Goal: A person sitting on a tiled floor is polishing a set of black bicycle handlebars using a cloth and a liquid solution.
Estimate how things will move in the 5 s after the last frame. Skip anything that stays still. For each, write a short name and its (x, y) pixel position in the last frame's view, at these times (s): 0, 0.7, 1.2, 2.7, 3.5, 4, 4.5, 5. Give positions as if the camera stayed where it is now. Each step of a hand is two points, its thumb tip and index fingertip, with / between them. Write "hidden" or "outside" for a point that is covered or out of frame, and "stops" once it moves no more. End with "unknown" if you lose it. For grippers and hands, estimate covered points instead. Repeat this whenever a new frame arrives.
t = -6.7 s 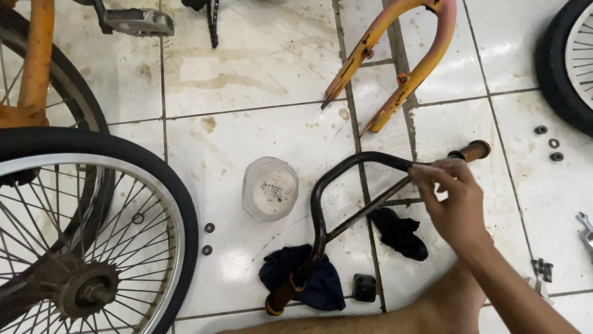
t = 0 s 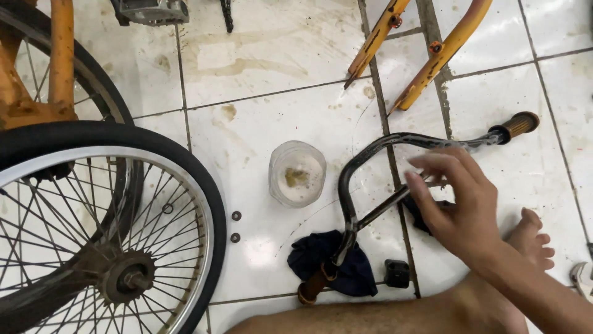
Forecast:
black bicycle handlebars: (365, 154) (365, 154) (363, 158) (368, 154) (376, 155) (380, 152) (376, 159) (369, 161)
black polishing cloth: (419, 213) (457, 183) (383, 219) (412, 188) (465, 145) (424, 179) (358, 267) (351, 281)
left hand: (555, 301)/(542, 225) outside/(543, 235) (347, 272)/(328, 255) (359, 260)/(345, 258) (368, 287)/(347, 253) (375, 282)/(353, 285) (365, 284)/(356, 271) (356, 286)/(354, 276)
right hand: (406, 183)/(412, 168) (449, 198)/(464, 166) (392, 241)/(380, 210) (415, 209)/(405, 176) (466, 163)/(459, 131) (418, 199)/(414, 166) (391, 277)/(352, 258) (367, 295)/(340, 263)

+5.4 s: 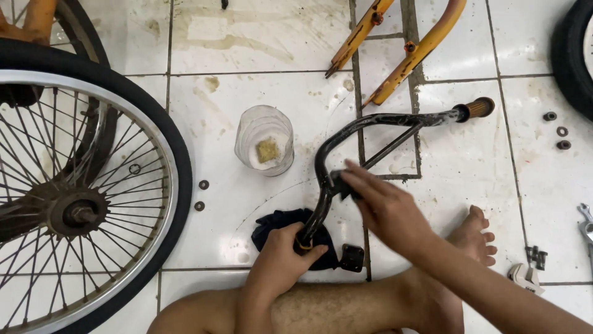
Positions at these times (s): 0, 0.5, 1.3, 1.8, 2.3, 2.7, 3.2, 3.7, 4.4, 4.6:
black bicycle handlebars: (341, 135) (371, 139) (379, 136) (373, 146) (354, 139) (347, 132) (351, 132) (339, 129) (339, 115) (334, 112)
black polishing cloth: (342, 185) (351, 189) (341, 198) (448, 160) (421, 166) (371, 212) (409, 154) (412, 197) (436, 208) (436, 208)
navy blue cloth: (291, 238) (291, 238) (291, 238) (291, 238) (291, 238) (291, 238) (291, 238) (291, 238) (329, 207) (339, 194)
left hand: (323, 250)/(311, 248) (329, 255)/(315, 259) (312, 250)/(313, 254) (319, 255)/(315, 258) (313, 258)/(309, 256) (311, 255)/(307, 256) (313, 257)/(309, 259) (316, 255)/(307, 252) (310, 255)/(305, 248) (308, 250)/(302, 247)
right hand: (358, 200)/(343, 173) (355, 209)/(338, 179) (352, 218)/(329, 192) (448, 165)/(454, 146) (419, 188)/(415, 163) (375, 221)/(363, 201) (410, 180)/(401, 155) (411, 216)/(418, 204) (358, 219)/(345, 199) (348, 217)/(354, 179)

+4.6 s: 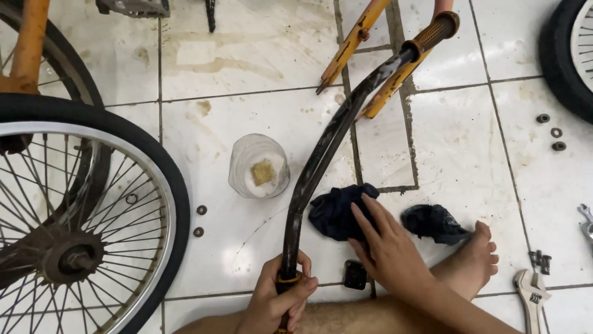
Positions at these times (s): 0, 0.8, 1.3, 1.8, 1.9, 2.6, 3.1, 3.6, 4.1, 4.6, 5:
black bicycle handlebars: (332, 139) (332, 137) (336, 142) (336, 142) (336, 140) (336, 137) (336, 140) (333, 143) (330, 148) (389, 166) (403, 177)
black polishing cloth: (434, 224) (434, 224) (434, 224) (434, 224) (434, 224) (434, 224) (434, 224) (434, 224) (434, 224) (457, 199) (381, 219)
navy blue cloth: (341, 212) (304, 210) (452, 152) (406, 139) (387, 155) (434, 178) (374, 229) (392, 214) (305, 243) stops
left hand: (315, 281)/(309, 277) (315, 284)/(309, 274) (322, 283)/(317, 272) (324, 278)/(319, 269) (323, 277)/(319, 268) (321, 284)/(316, 273) (322, 283)/(317, 274) (323, 280)/(318, 272) (319, 280)/(313, 274) (335, 310)/(332, 301) (357, 316)/(354, 308)
right hand: (352, 241)/(356, 202) (315, 227)/(304, 197) (465, 178)/(447, 148) (395, 160)/(390, 138) (387, 183)/(377, 160) (438, 207)/(430, 176) (410, 246)/(387, 226) (404, 235)/(402, 220) (356, 280)/(355, 227) (449, 207)/(456, 178) (393, 233)/(379, 207)

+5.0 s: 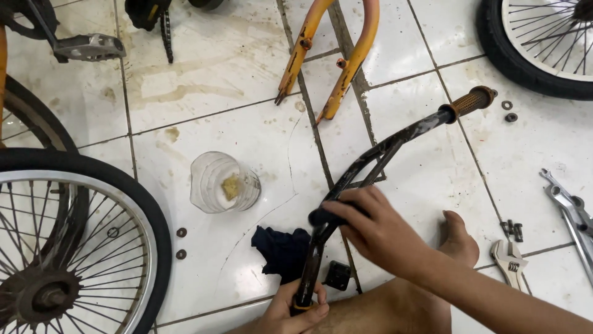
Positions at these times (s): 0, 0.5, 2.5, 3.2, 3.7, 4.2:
black bicycle handlebars: (354, 172) (357, 166) (341, 173) (355, 171) (333, 178) (333, 178)
black polishing cloth: (332, 215) (349, 201) (437, 149) (463, 148) (423, 160) (405, 159)
left hand: (325, 313)/(322, 305) (318, 309)/(319, 300) (524, 302)/(497, 283) (510, 218)/(503, 215) (329, 308)/(313, 307) (327, 308)/(313, 304)
right hand: (344, 227)/(324, 204) (349, 212)/(342, 186) (432, 156)/(424, 141) (453, 158)/(448, 146) (419, 166)/(414, 154) (411, 167)/(399, 162)

